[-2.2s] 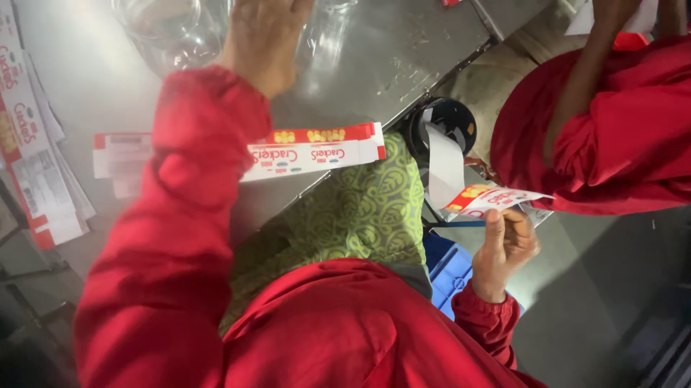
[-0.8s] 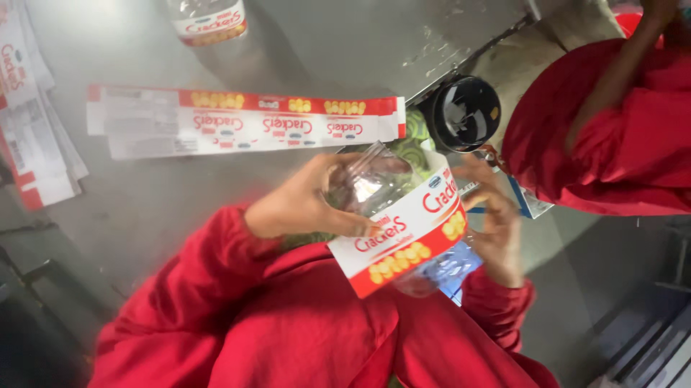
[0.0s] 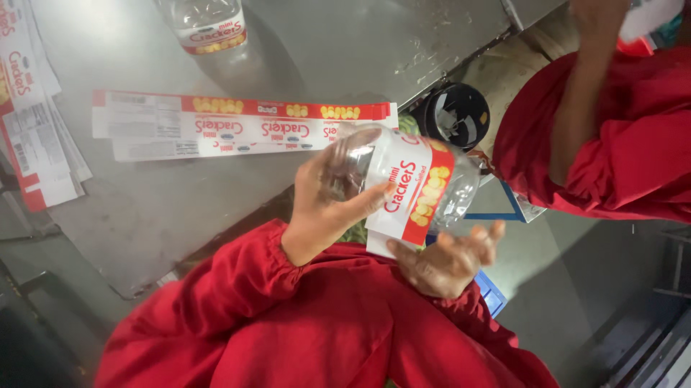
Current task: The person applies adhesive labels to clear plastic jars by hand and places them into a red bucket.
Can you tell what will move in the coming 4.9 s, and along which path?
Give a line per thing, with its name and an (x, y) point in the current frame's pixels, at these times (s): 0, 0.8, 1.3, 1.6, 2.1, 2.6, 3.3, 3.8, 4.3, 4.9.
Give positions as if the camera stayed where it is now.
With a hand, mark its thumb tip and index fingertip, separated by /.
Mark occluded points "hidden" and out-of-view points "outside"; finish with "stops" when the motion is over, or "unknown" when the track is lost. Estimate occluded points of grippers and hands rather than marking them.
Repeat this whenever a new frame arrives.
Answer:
clear plastic jar: (405, 183) (326, 49) (280, 8) stops
red and white Crackers label: (410, 192) (353, 57) (272, 37) stops
red and white Crackers label: hidden hidden hidden (237, 122) (477, 67) (423, 167) (420, 166) (407, 174) (376, 235) (364, 217)
left hand: (387, 191)/(376, 134) (354, 88)/(353, 45) (335, 170)/(339, 143) (341, 156)/(324, 153) (332, 162)/(325, 123) (362, 201)/(374, 189) (370, 200)/(374, 190) (370, 182)/(367, 175) (376, 217)/(377, 206) (369, 210)/(372, 199)
right hand: (385, 240)/(409, 251) (414, 188)/(421, 167) (406, 192)/(403, 182) (380, 179)/(389, 157) (518, 159)/(513, 168) (378, 199)/(381, 185) (389, 189)/(389, 188) (370, 221)/(371, 202) (374, 230)/(380, 225) (376, 201)/(379, 197)

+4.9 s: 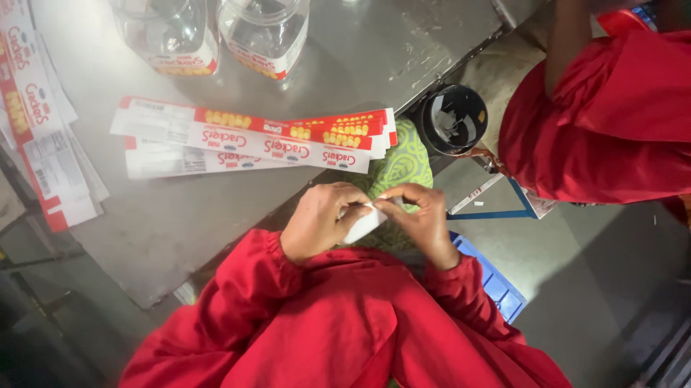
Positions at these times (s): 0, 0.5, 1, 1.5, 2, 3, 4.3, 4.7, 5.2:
clear plastic jar: hidden hidden outside outside (462, 39) (399, 237) (431, 177) (406, 188) (288, 152)
red and white Crackers label: (365, 221) (370, 200) (350, 178) (478, 226) (579, 226) (443, 260) (431, 183) (418, 183) (333, 143)
left hand: (369, 213)/(371, 203) (359, 194)/(363, 187) (338, 162)/(339, 155) outside (439, 57)/outside (389, 238)/(402, 210) (410, 183)/(397, 144) (392, 216)/(378, 149) (349, 186)/(325, 129)
right hand: (376, 205)/(378, 201) (444, 161)/(420, 176) (407, 181)/(425, 162) (511, 219)/(514, 216) (608, 237)/(599, 237) (437, 240)/(446, 234) (418, 248)/(416, 233) (407, 231)/(412, 228) (374, 136)/(393, 86)

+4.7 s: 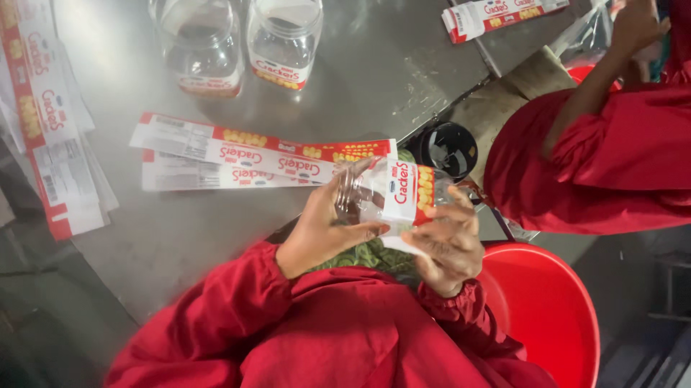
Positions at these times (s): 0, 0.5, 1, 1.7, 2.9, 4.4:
clear plastic jar: (201, 45) (201, 45) (201, 45) (523, 141) hidden hidden
clear plastic jar: (284, 41) (284, 41) (278, 15) (582, 159) hidden hidden
clear plastic jar: (397, 196) (289, 153) (196, 65) (510, 227) hidden hidden
red and white Crackers label: (281, 72) (281, 72) (400, 100) (561, 136) hidden hidden
red and white Crackers label: (408, 196) (330, 152) (260, 107) (507, 230) hidden hidden
red and white Crackers label: hidden hidden hidden (241, 135) (369, 141) (359, 197)
left hand: (383, 226)/(372, 162) (343, 195)/(324, 138) (262, 116)/(241, 76) (324, 185)/(331, 142) (328, 156)/(332, 144) (343, 200)/(348, 192)
right hand: (397, 243)/(402, 239) (369, 150)/(387, 106) (233, 62)/outside (517, 185)/(534, 171) (475, 139)/(480, 140) (396, 178)/(390, 181)

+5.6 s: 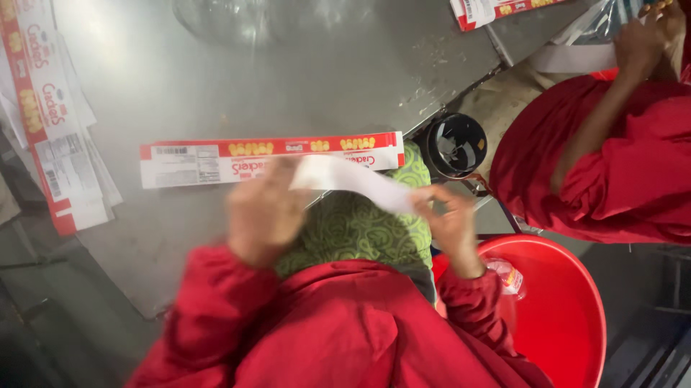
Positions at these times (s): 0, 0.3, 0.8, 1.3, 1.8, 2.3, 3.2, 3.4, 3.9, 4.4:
red and white Crackers label: (351, 178) (359, 240) (358, 237) (356, 234) (355, 231) (363, 201) (398, 214) (373, 235) (367, 232) (368, 237)
left hand: (305, 188)/(298, 162) (358, 244)/(352, 236) (346, 231)/(344, 227) (349, 223)/(344, 224) (356, 211)/(355, 207) (361, 194)/(362, 191) (349, 136)/(345, 101) outside outside (362, 11)/outside
right hand: (418, 193)/(418, 192) (375, 241)/(368, 238) (359, 227)/(357, 219) (357, 220)/(361, 213) (365, 215)/(371, 201) (453, 162)/(441, 174) (427, 205)/(422, 206) (400, 220)/(397, 226) (413, 213)/(406, 220) (405, 212)/(395, 213)

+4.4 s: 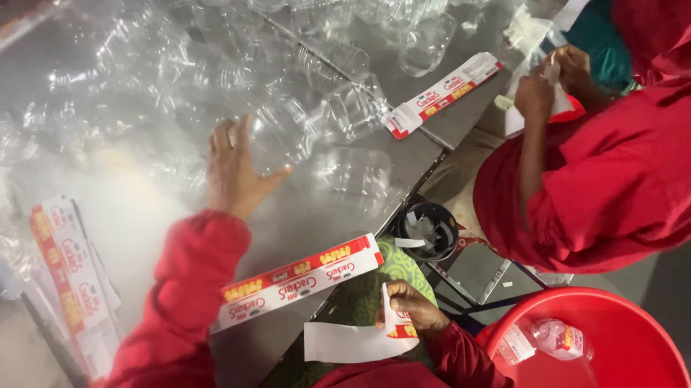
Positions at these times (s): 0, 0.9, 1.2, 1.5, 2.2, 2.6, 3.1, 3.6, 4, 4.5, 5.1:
clear plastic jar: (279, 135) (324, 341) (350, 366) (355, 382) (389, 334) (364, 339) (365, 355) outside stops
red and white Crackers label: (373, 336) (449, 335) (450, 354) outside (391, 343) (371, 345) (390, 349) outside stops
red and white Crackers label: hidden hidden hidden hidden hidden hidden hidden (247, 317) (241, 323) (426, 232) (376, 296)
stack of Crackers label strips: (279, 289) (279, 289) (279, 289) (279, 289) (279, 289) (279, 289) (279, 289) (279, 289) (249, 309) (239, 337) (239, 337)
left hand: (286, 170)/(246, 112) (329, 324)/(312, 267) (343, 374)/(336, 345) outside/(359, 343) (358, 359)/(351, 310) (354, 346)/(333, 300) (382, 387)/(354, 343) (321, 302)/(311, 273) (315, 299)/(311, 300) (325, 327)/(305, 301) (347, 351)/(354, 328)
right hand: (394, 304)/(387, 306) (473, 318)/(467, 310) (454, 327)/(453, 323) (375, 371)/(386, 359) (473, 311)/(427, 298) outside (402, 353)/(427, 298) (511, 358)/(512, 323) (359, 315)/(358, 291) (438, 302)/(438, 299) (368, 333)/(364, 325)

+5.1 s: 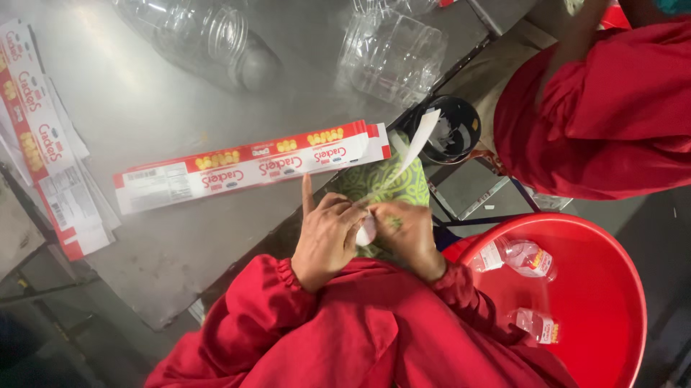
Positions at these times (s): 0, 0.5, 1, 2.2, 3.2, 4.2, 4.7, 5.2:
clear plastic jar: (391, 58) (391, 58) (391, 58) (391, 58) (391, 58) (383, 245) (381, 237) (415, 216)
red and white Crackers label: (397, 172) (378, 174) (378, 187) (357, 231) (352, 197) (466, 239) (378, 248) (412, 218)
left hand: (355, 222)/(367, 201) (362, 220)/(362, 212) (357, 217)/(356, 211) (358, 224)/(362, 213) (335, 187)/(336, 184) (386, 233)/(384, 223) (356, 250)/(385, 209) (392, 212)/(392, 173)
right hand: (377, 214)/(373, 206) (369, 214)/(371, 204) (388, 233)/(380, 202) (371, 218)/(374, 206) (382, 224)/(403, 197) (502, 219)/(498, 216) (445, 228)/(460, 219) (463, 224)/(453, 208)

